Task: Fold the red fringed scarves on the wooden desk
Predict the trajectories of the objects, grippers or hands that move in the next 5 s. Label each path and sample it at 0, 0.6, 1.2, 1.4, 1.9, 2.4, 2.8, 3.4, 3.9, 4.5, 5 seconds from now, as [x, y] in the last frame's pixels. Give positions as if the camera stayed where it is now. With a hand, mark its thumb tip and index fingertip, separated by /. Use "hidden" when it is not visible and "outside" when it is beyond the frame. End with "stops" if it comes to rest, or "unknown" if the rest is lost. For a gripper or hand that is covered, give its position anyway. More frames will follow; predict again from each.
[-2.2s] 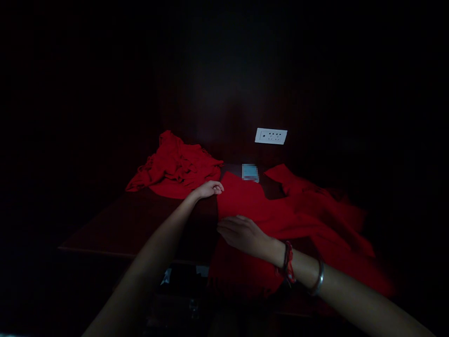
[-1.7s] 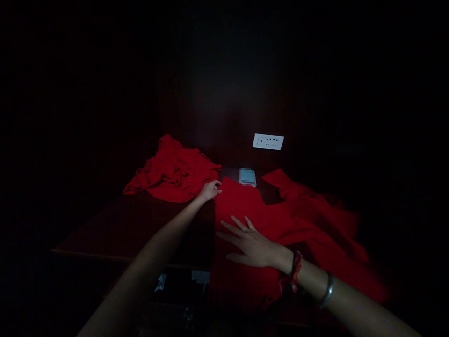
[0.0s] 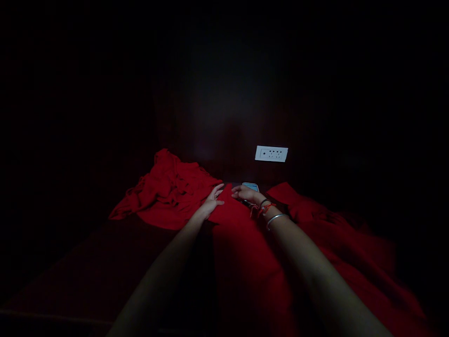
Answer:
red fringed scarf: [249, 236] [249, 236] [250, 239] [250, 240] [252, 245] [252, 243] [255, 245] [254, 246] [255, 248] [257, 249] [268, 248]
left hand: [225, 203]/[224, 184] [226, 203]/[225, 185] [211, 216]/[212, 205] [213, 213]/[213, 204] [213, 207]/[216, 199] [230, 218]/[225, 206] [224, 215]/[222, 204] [225, 239]/[217, 212] [228, 233]/[221, 209] [233, 226]/[236, 218] [232, 232]/[235, 225]

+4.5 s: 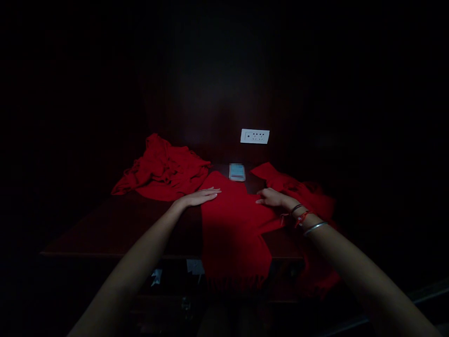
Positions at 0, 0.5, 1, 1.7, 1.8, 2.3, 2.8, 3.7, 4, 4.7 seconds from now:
left hand: [218, 195]/[221, 190] [217, 200]/[221, 196] [213, 198]/[216, 190] [211, 191]/[216, 182] [209, 193]/[215, 182] [206, 189]/[217, 180] [213, 194]/[212, 185] [211, 200]/[213, 192] [221, 208]/[218, 194] [221, 203]/[213, 190]
right hand: [256, 201]/[257, 200] [275, 193]/[279, 195] [252, 201]/[249, 195] [246, 213]/[239, 203] [242, 213]/[236, 203] [221, 230]/[219, 231] [221, 225]/[214, 224] [220, 231]/[218, 214] [239, 209]/[241, 197] [261, 180]/[263, 180]

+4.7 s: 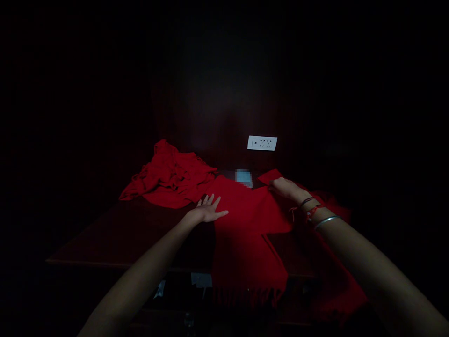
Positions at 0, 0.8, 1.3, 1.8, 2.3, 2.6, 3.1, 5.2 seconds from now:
left hand: [229, 212]/[219, 197] [231, 222]/[230, 202] [231, 225]/[229, 202] [232, 232]/[227, 205] [228, 220]/[219, 201] [226, 223]/[217, 201] [229, 224]/[226, 202] [232, 223]/[230, 204]
right hand: [269, 188]/[271, 188] [278, 191]/[285, 191] [250, 208]/[249, 199] [245, 227]/[247, 208] [235, 213]/[236, 201] [238, 212]/[244, 200] [240, 217]/[248, 201] unknown

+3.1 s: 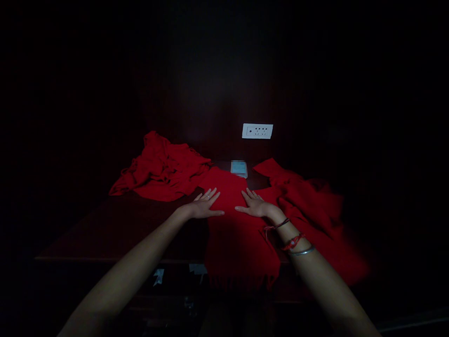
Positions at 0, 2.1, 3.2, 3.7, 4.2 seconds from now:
red fringed scarf: [239, 208] [241, 210] [242, 209] [247, 201] [251, 199]
left hand: [223, 215]/[220, 194] [226, 214]/[224, 195] [223, 207]/[223, 192] [221, 198]/[227, 192] [219, 198]/[226, 195]

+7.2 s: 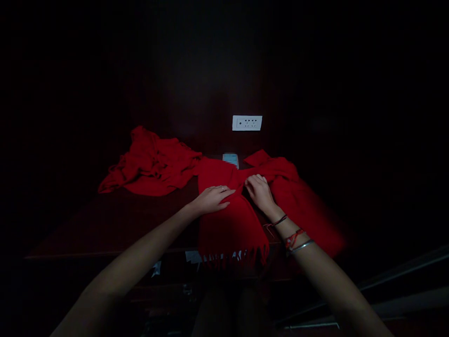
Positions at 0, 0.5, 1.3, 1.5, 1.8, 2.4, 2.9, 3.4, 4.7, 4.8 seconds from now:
left hand: [226, 202]/[234, 190] [220, 185]/[222, 177] [223, 188]/[234, 181] [233, 191]/[238, 186] [236, 184]/[237, 182] [239, 188]/[240, 182] [238, 194]/[238, 175] [216, 207]/[223, 184] [217, 205]/[221, 192] [217, 207]/[221, 192]
right hand: [247, 185]/[243, 187] [242, 193]/[242, 194] [243, 191]/[246, 192] [244, 189]/[245, 191] [245, 187]/[243, 191] [246, 188]/[249, 189] [249, 188]/[246, 186] [252, 196]/[252, 199] [267, 172]/[262, 172] [275, 163]/[270, 162]

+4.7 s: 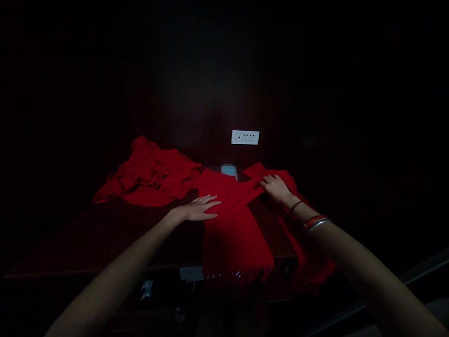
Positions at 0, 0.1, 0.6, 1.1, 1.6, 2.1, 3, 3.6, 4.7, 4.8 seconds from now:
red fringed scarf: [236, 199] [237, 197] [238, 191] [237, 200] [233, 193] [232, 199] [234, 196] [231, 200] stops
left hand: [217, 217]/[221, 204] [217, 220]/[220, 204] [217, 218]/[217, 200] [221, 202]/[218, 190] [206, 189]/[209, 184] [219, 203]/[219, 191] [218, 209]/[221, 195] [214, 216]/[216, 194] [215, 203]/[208, 191] [214, 202]/[208, 191]
right hand: [266, 185]/[261, 184] [273, 176]/[269, 175] [293, 145]/[287, 140] [249, 185]/[248, 180] [240, 173]/[242, 172] [235, 188]/[236, 180] [256, 196]/[253, 201] [236, 197]/[241, 189] [235, 191]/[238, 192] [236, 190]/[239, 192]

